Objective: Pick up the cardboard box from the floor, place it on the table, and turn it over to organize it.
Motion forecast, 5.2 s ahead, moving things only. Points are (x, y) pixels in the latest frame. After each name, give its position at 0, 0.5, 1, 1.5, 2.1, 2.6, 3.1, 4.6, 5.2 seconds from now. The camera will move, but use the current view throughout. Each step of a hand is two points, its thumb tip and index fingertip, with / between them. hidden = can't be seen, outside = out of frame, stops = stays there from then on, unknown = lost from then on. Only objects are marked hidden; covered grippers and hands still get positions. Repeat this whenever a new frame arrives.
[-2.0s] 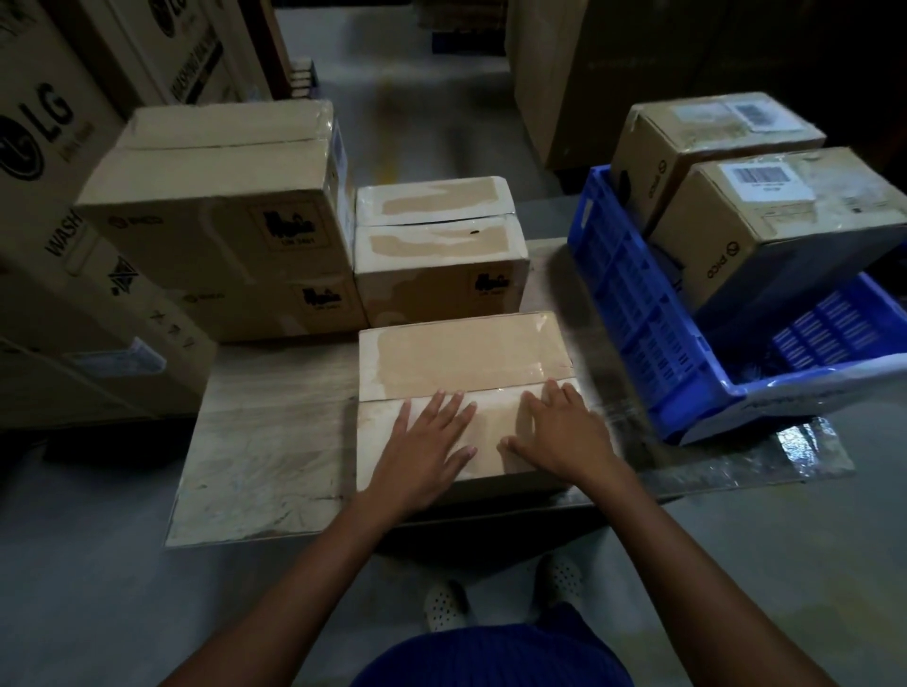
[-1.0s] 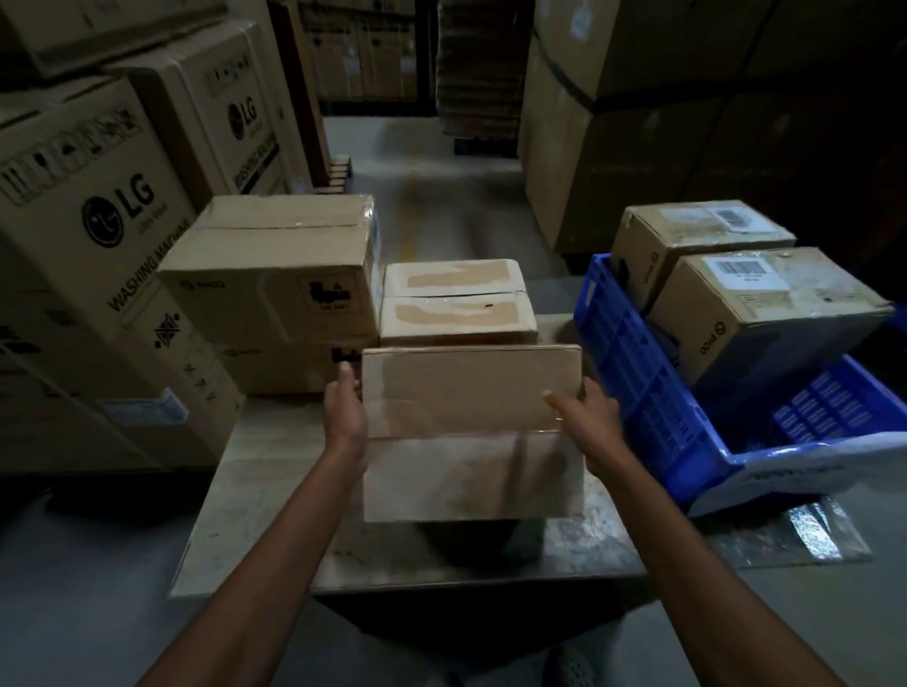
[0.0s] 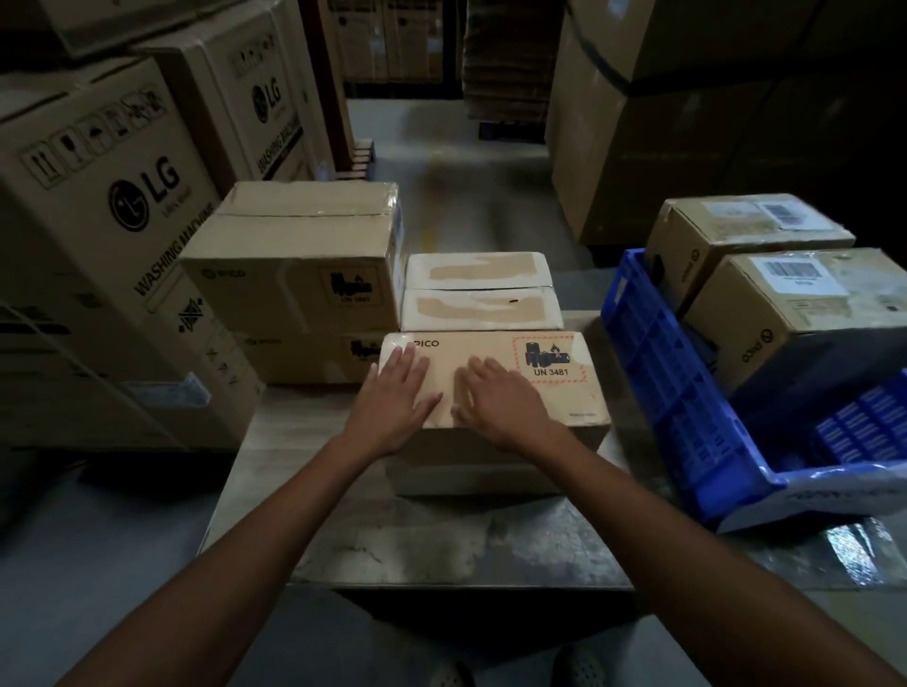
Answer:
taped brown PICO cardboard box: (490, 407) (489, 404) (491, 402) (490, 404) (489, 406) (488, 405) (489, 435) (484, 443) (481, 443)
left hand: (440, 389)/(423, 350) (433, 370)/(429, 338) (462, 368)/(452, 334) (485, 378)/(473, 338) (500, 399)/(504, 362) (437, 355)/(412, 328) (390, 374)/(344, 366) (435, 461)/(423, 425) (435, 429)/(424, 389)
right hand: (453, 398)/(459, 359) (437, 394)/(444, 351) (456, 381)/(472, 339) (490, 384)/(512, 341) (520, 400)/(527, 359) (524, 373)/(537, 340) (580, 394)/(631, 375) (448, 475)/(455, 434) (429, 475)/(431, 410)

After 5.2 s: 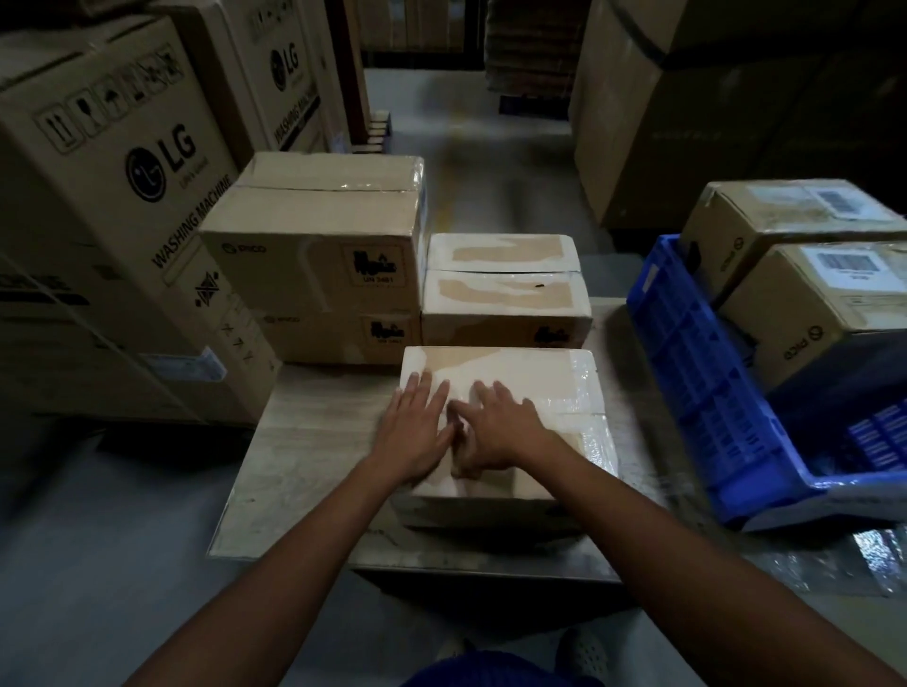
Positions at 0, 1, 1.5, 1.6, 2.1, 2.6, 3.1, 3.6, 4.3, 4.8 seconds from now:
taped brown PICO cardboard box: (505, 432) (504, 433) (503, 433) (500, 434) (502, 435) (510, 407) stops
left hand: (458, 416)/(446, 375) (509, 463)/(509, 365) (527, 475)/(528, 402) (525, 474)/(524, 405) (478, 406)/(449, 366) (388, 307)/(416, 330) (409, 384)/(387, 369) (457, 393)/(450, 358) (506, 382)/(493, 347) (459, 366)/(424, 335)
right hand: (451, 463)/(453, 396) (528, 454)/(524, 365) (525, 446)/(552, 401) (523, 446)/(552, 402) (549, 421)/(578, 389) (611, 345)/(624, 349) (601, 387)/(635, 372) (467, 401)/(476, 370) (513, 382)/(534, 351) (570, 387)/(613, 369)

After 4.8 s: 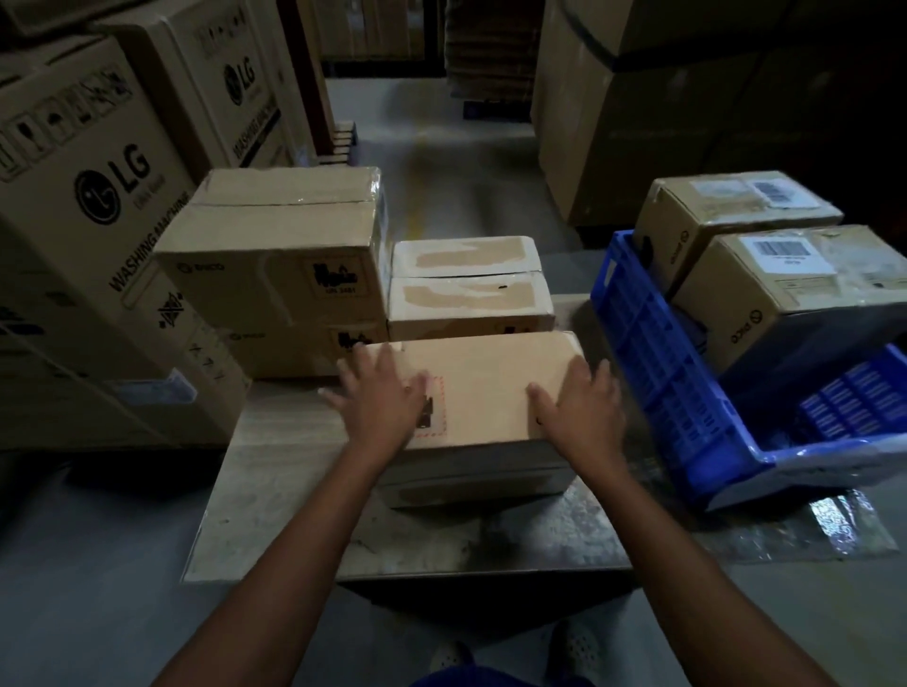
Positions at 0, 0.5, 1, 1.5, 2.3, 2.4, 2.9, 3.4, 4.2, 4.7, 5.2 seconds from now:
taped brown PICO cardboard box: (476, 414) (497, 388) (422, 449) (466, 412) (489, 417) (485, 415) (490, 415) (494, 403) (532, 420) (532, 441) (534, 447)
left hand: (423, 371)/(387, 342) (398, 369)/(382, 372) (353, 300)/(390, 327) (405, 361)/(425, 348) (489, 411)/(478, 351) (489, 392)/(476, 335) (487, 346)/(478, 304) (445, 309)/(439, 303) (423, 329)/(449, 339) (449, 382)/(465, 390) (460, 341)/(501, 362)
right hand: (532, 384)/(573, 363) (573, 331)/(591, 320) (493, 329)/(481, 336) (507, 373)/(513, 334) (493, 416)/(501, 362) (486, 390)/(499, 336) (490, 347)/(505, 332) (525, 331)/(545, 313) (637, 337)/(591, 363) (606, 411)/(585, 429) (605, 355)/(561, 386)

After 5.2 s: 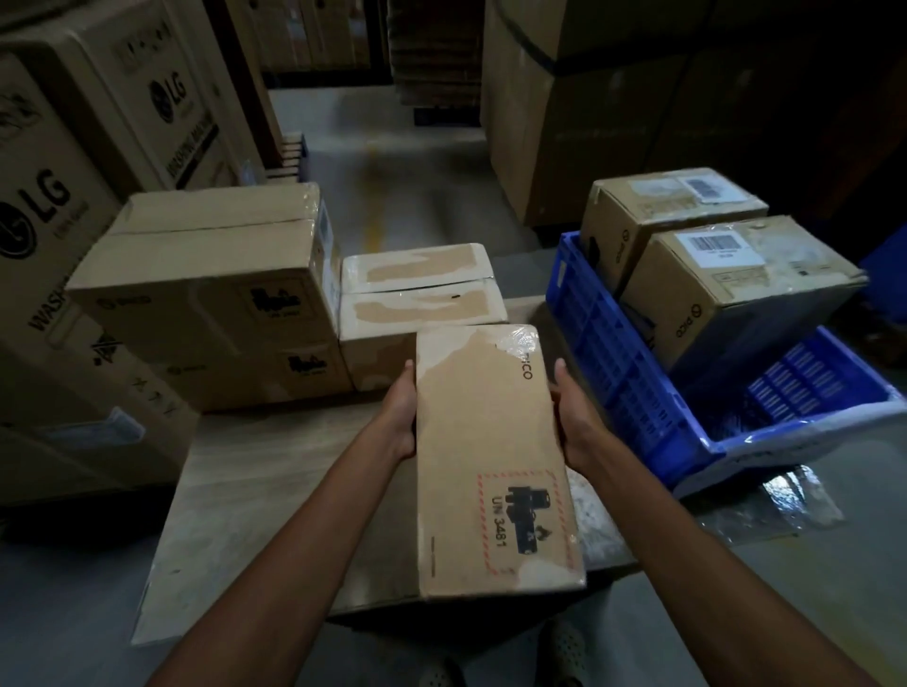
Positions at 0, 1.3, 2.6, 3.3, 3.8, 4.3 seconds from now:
taped brown PICO cardboard box: (493, 460) (477, 417) (561, 421) (466, 272) (436, 230) (423, 233)
left hand: (410, 358)/(454, 376) (470, 417)/(460, 365) (473, 399)/(453, 400) (382, 234)/(369, 221) (374, 197)/(364, 192) (388, 227)/(371, 211)
right hand: (555, 361)/(515, 395) (473, 420)/(486, 371) (602, 362)/(630, 326) (581, 228)/(578, 223) (508, 206)/(508, 200) (455, 218)/(459, 195)

